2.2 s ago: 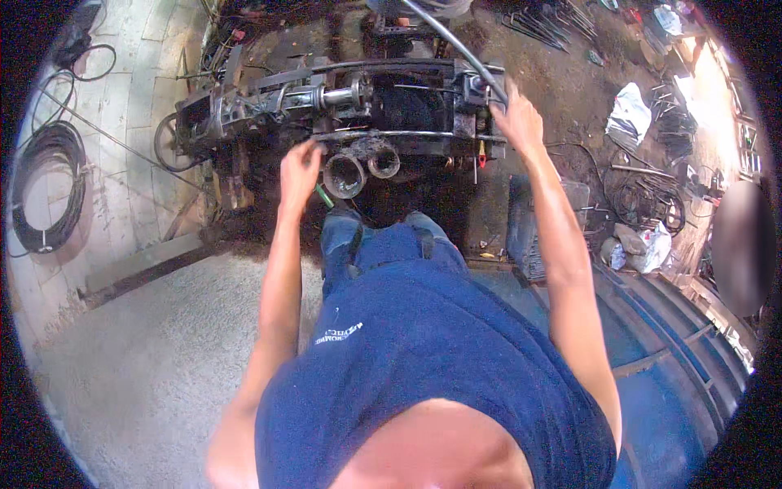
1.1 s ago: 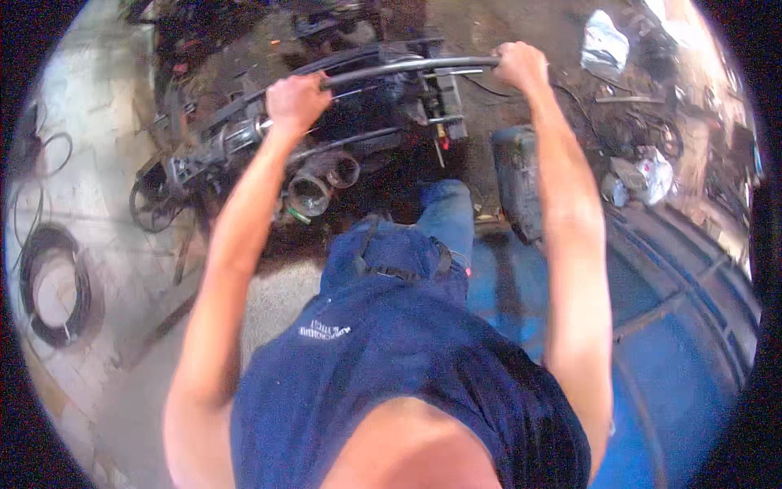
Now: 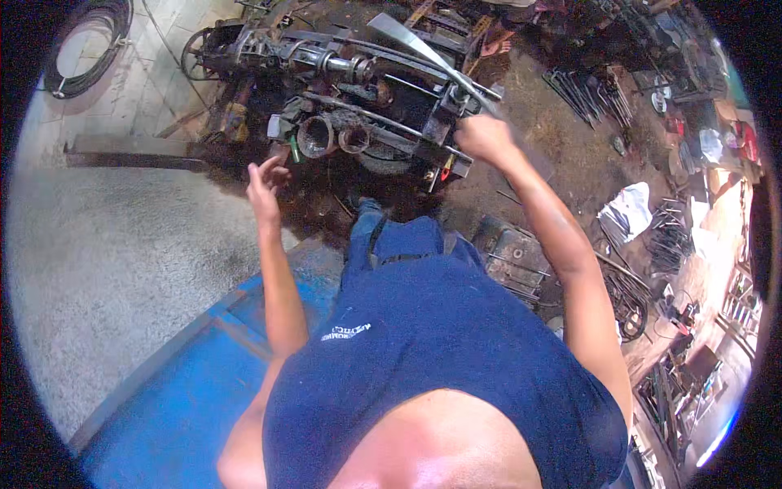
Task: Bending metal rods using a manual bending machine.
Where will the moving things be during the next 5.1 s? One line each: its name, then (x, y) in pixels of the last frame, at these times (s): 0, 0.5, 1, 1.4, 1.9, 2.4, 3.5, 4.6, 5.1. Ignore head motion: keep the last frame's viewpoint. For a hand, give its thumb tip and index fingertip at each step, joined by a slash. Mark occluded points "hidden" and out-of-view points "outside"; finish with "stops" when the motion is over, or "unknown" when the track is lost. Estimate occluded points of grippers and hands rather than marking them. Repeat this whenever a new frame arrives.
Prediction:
long steel lever bar: (446, 67) (457, 85) (463, 84) (455, 77) stops
thin metal rod: (434, 94) (434, 94) (434, 94) (434, 94) (456, 108) (460, 102) (472, 181) (410, 139) (402, 142)
left hand: (252, 165)/(279, 159) (268, 140)/(296, 137) (269, 156)/(294, 154) (267, 169)/(289, 166) (270, 184)/(290, 181) (276, 177)/(296, 175) (361, 127)/(372, 135) (325, 110)/(335, 122) (310, 94)/(327, 106)
right hand: (463, 129)/(475, 132) (502, 108)/(527, 96) (496, 133)/(499, 111) (465, 134)/(469, 119) (467, 117)/(469, 109) (467, 117)/(469, 106) (485, 192)/(486, 188) (419, 154)/(424, 153) (409, 149)/(411, 145)

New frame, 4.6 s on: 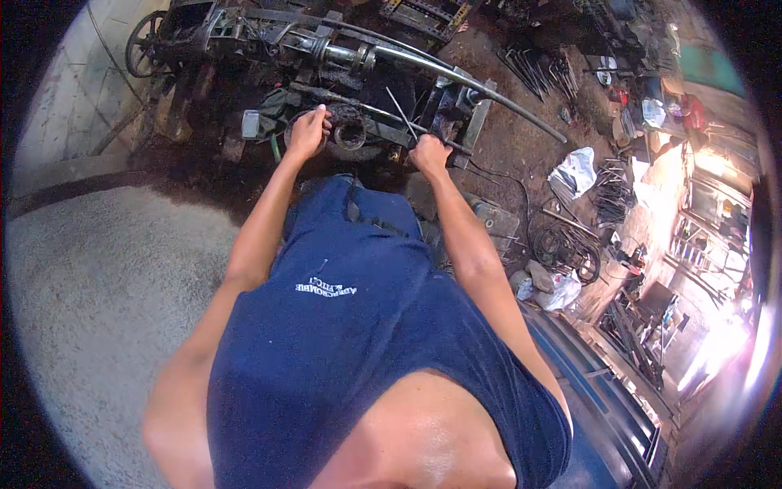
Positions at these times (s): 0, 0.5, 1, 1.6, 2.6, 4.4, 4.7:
thin metal rod: (414, 134) (417, 143) (422, 105) (497, 112) (573, 124) (493, 227) (494, 230)
left hand: (322, 106)/(330, 118) (304, 87)/(320, 100) (307, 14)/(366, 22) (366, 10)/(423, 35) (354, 25)/(417, 35) (489, 205)/(473, 201) (490, 210)/(478, 205)
right hand: (419, 147)/(422, 146) (418, 147)/(416, 141) (425, 113)/(415, 103) (480, 108)/(476, 95) (576, 124)/(574, 124) (485, 224)/(483, 225) (488, 223)/(488, 226)

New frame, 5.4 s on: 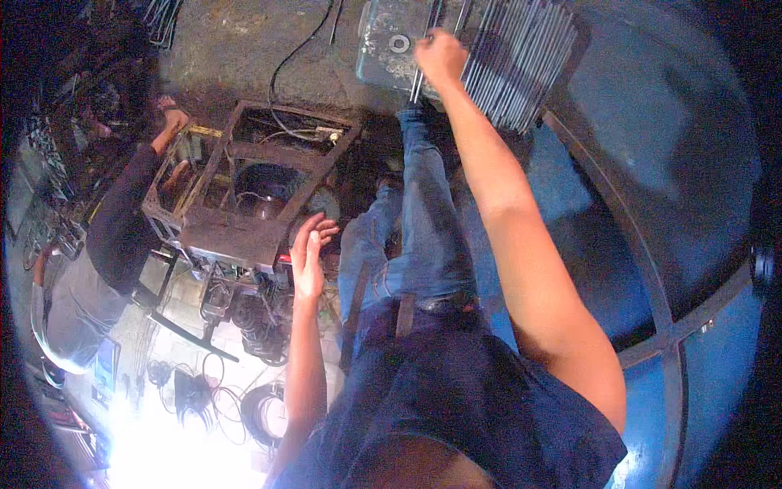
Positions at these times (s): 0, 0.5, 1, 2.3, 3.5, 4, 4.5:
long steel lever bar: (183, 330) (183, 330) (183, 330) (183, 330) (183, 330) (183, 330) (200, 328)
thin metal rod: hidden (477, 57) (481, 57) (220, 417) (212, 454) (214, 455) (205, 431)
left hand: (313, 230)/(321, 214) (315, 230)/(321, 214) (319, 238)/(322, 220) (209, 434)/(190, 426) (231, 409)/(214, 414) (226, 411)/(209, 416) (221, 386)/(213, 375)
right hand: (426, 42)/(434, 38) (467, 50)/(477, 52) (470, 54)/(477, 52) (239, 414)/(229, 410) (208, 456)/(201, 452) (210, 452)/(206, 450) (205, 419)/(195, 410)

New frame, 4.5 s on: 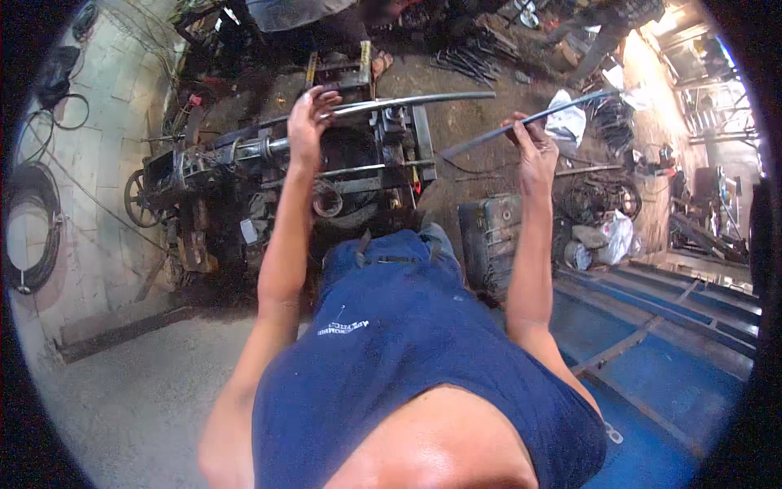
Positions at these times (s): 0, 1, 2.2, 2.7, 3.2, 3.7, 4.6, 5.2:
thin metal rod: (523, 121) (463, 152) (404, 129) (401, 129) (395, 125) stops
left hand: (305, 94)/(324, 88) (352, 124)/(341, 123) (323, 271)/(294, 261) (312, 290)/(287, 291) (311, 287)/(286, 286) (311, 271)/(289, 269) (317, 285)/(299, 286) (316, 278)/(301, 278)
right hand: (517, 125)/(514, 117) (467, 154)/(463, 153) (407, 131)/(407, 126) (406, 128)/(407, 120) (415, 124)/(416, 115) (447, 118)/(453, 108) (405, 42)/(399, 37) (420, 175)/(422, 171)

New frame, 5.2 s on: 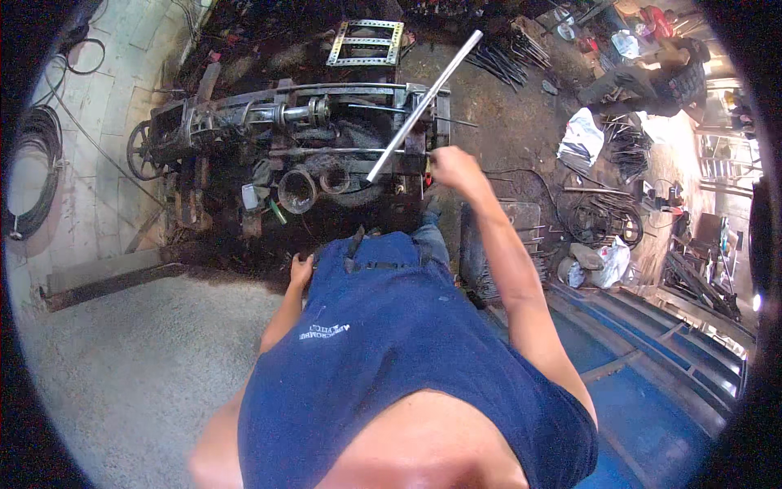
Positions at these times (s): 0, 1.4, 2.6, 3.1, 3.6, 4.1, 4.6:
long steel lever bar: (428, 98) (421, 94) (443, 92) (447, 93) (439, 102) (436, 95) (436, 95)
left hand: (309, 254)/(295, 253) (366, 110)/(351, 111) (379, 61)/(360, 70) (395, 57)/(378, 63) (383, 58)/(376, 58) (383, 120)/(378, 101) (383, 128)/(380, 109)
right hand: (433, 167)/(436, 163) (507, 80)/(506, 87) (535, 128)/(532, 136) (546, 148)/(542, 153) (527, 152)/(521, 157) (462, 129)/(451, 131) (460, 123)/(454, 124)

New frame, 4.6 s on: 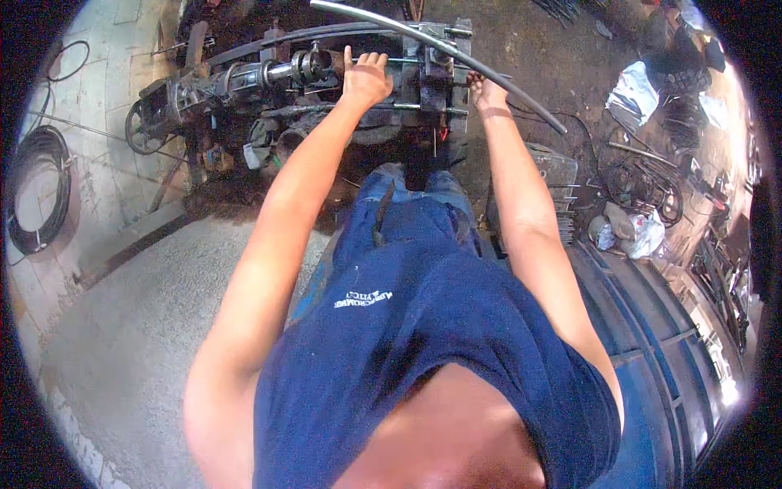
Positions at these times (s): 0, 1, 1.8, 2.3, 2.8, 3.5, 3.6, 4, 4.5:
left hand: (388, 76)/(383, 54) (291, 198)/(282, 185) (302, 128)/(301, 116) (331, 109)/(329, 98) (356, 65)/(359, 56) (356, 63)/(361, 54) (356, 62)/(358, 54) stops
right hand: (487, 67)/(480, 67) (350, 136)/(349, 133) (378, 58)/(380, 53) (376, 58)/(376, 53) (374, 58)/(376, 53) (385, 98)/(389, 89) (391, 97)/(396, 88) (396, 78)/(419, 71) (385, 83)/(390, 59)

